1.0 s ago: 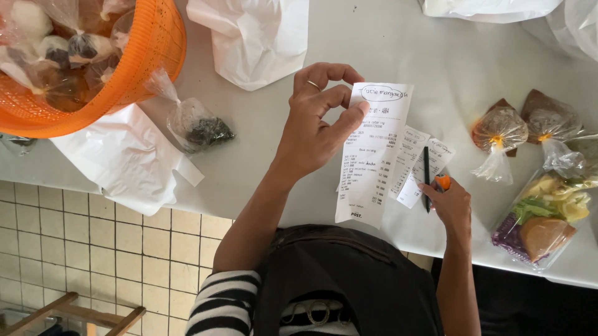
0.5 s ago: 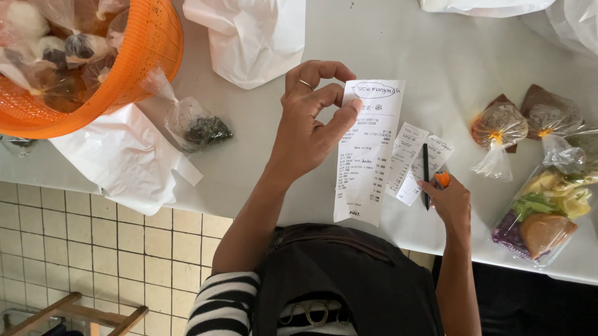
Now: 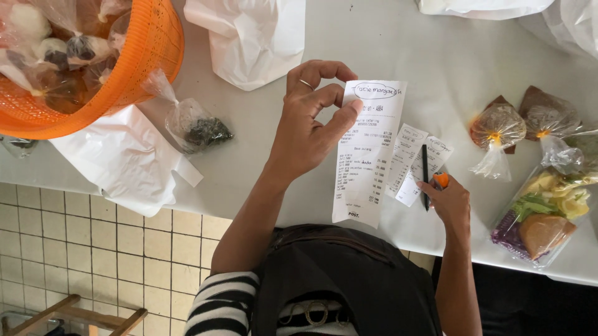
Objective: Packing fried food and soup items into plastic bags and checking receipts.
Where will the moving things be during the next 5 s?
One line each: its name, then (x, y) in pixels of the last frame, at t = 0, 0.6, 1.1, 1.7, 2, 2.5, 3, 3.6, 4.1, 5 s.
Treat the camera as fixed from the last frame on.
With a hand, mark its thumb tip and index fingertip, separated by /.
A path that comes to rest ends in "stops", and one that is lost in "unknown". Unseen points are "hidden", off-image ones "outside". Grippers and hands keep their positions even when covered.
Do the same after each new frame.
long white receipt with circled handwriting: (368, 152) (369, 155) (366, 153) (365, 151) (366, 151) (366, 151) (364, 153) (365, 148) (373, 148) (359, 63)
left hand: (358, 109)/(354, 118) (360, 110)/(356, 119) (357, 109)/(355, 117) (355, 106)/(351, 116) (354, 107)/(352, 116) (356, 107)/(353, 116) (354, 108)/(351, 117) (360, 104)/(349, 114) (368, 102)/(358, 112) (351, 52)/(334, 29)

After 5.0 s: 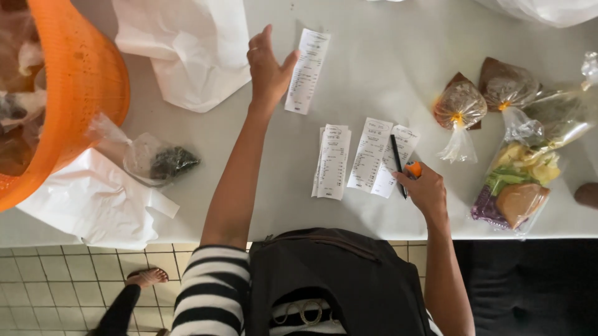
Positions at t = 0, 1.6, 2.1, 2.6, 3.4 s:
black pen: (398, 165) (356, 137) (362, 141) (368, 145) (368, 145)
small orange and metal stapler: (413, 169) (367, 134) (345, 122) (361, 129) (361, 129)
right hand: (396, 174)/(407, 175) (360, 147)/(374, 135) (348, 129)/(354, 109) (450, 181)/(453, 171) (337, 226)/(341, 218)

